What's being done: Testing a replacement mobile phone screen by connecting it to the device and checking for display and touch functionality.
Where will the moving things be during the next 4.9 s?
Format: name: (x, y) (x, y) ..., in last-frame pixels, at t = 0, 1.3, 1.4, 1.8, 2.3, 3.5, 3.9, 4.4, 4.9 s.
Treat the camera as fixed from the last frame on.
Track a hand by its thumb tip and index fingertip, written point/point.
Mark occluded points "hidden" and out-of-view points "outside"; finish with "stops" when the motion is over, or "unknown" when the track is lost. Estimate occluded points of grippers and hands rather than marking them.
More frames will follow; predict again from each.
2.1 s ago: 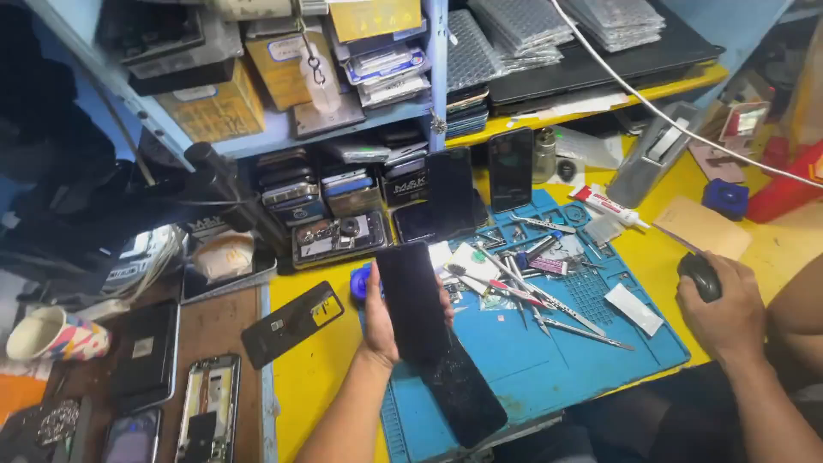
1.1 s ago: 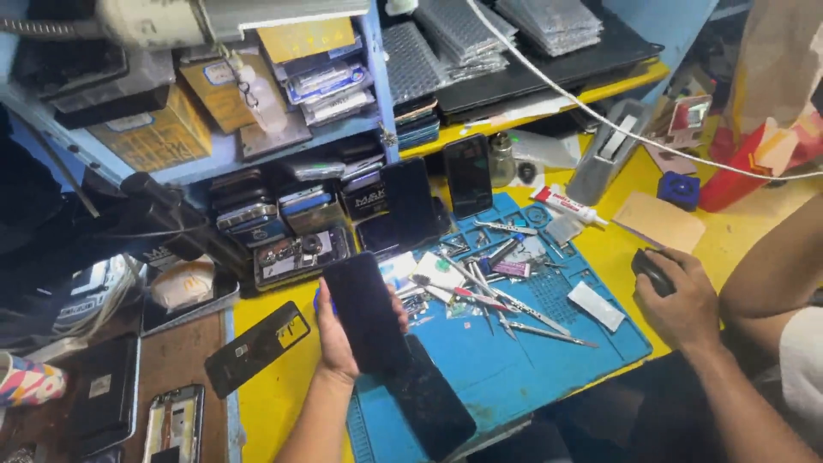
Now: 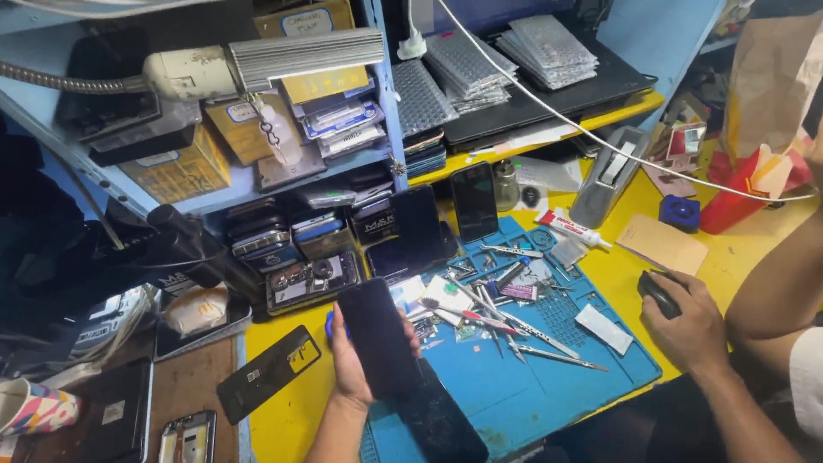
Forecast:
right hand: (644, 301)/(653, 276) (650, 300)/(665, 272) (652, 298)/(669, 274) (646, 292)/(660, 271) (651, 291)/(663, 273) (653, 302)/(659, 276) (651, 302)/(659, 280) (650, 302)/(660, 280) (645, 298)/(662, 270)

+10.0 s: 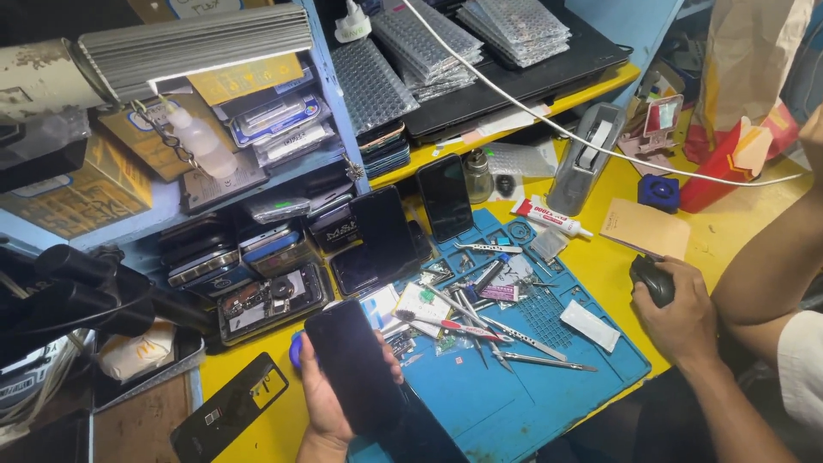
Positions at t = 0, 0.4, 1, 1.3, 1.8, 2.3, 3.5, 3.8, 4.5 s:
black smartphone: (354, 367) (354, 367) (353, 367) (352, 367) (350, 367) (340, 363) stops
left hand: (301, 335)/(377, 338) (300, 334)/(377, 337) (301, 333)/(376, 338) (299, 335)/(375, 339) (297, 334)/(373, 338) (284, 335)/(359, 337) (281, 334)/(349, 333) stops

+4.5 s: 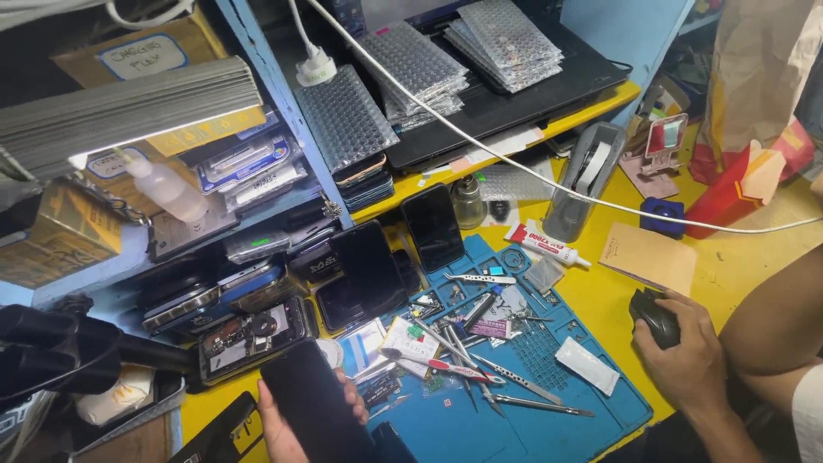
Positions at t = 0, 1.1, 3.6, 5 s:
right hand: (632, 330)/(659, 302) (636, 330)/(643, 304) (647, 315)/(647, 294) (630, 332)/(634, 301)

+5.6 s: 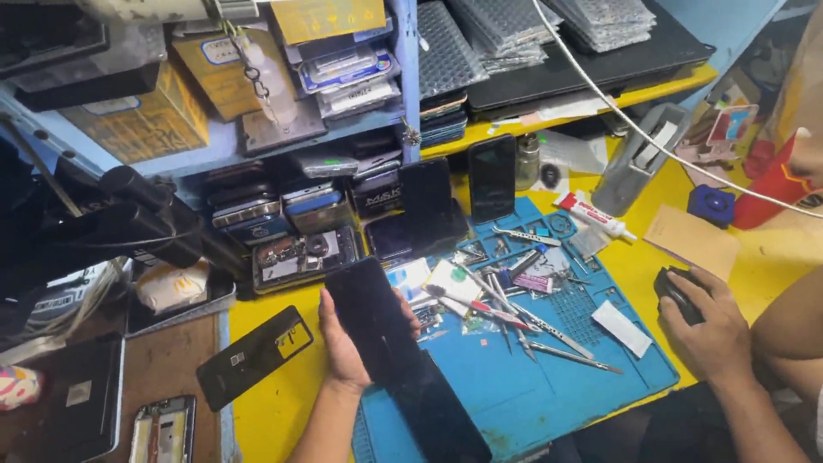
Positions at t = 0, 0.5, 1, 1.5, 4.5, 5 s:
right hand: (665, 301)/(669, 279) (657, 300)/(668, 272) (712, 291)/(707, 275) (722, 306)/(721, 294) unknown

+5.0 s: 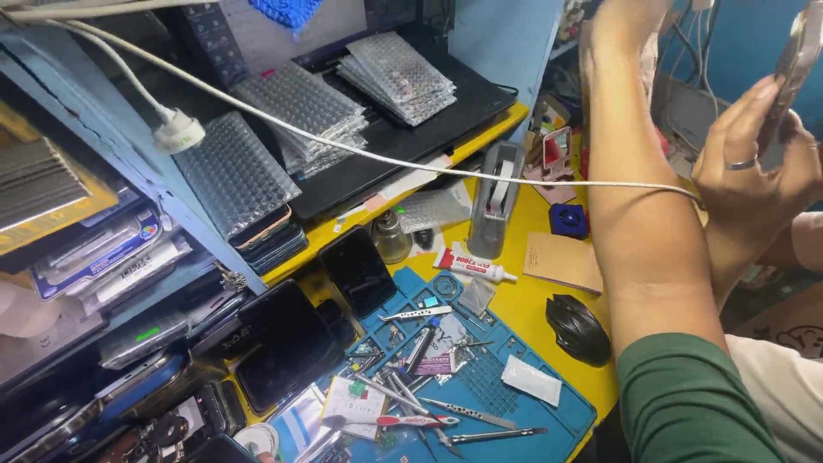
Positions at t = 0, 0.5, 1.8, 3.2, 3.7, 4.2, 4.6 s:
white charging cable: hidden (634, 39) (422, 155) (441, 124) (506, 195) (556, 249) (458, 361)

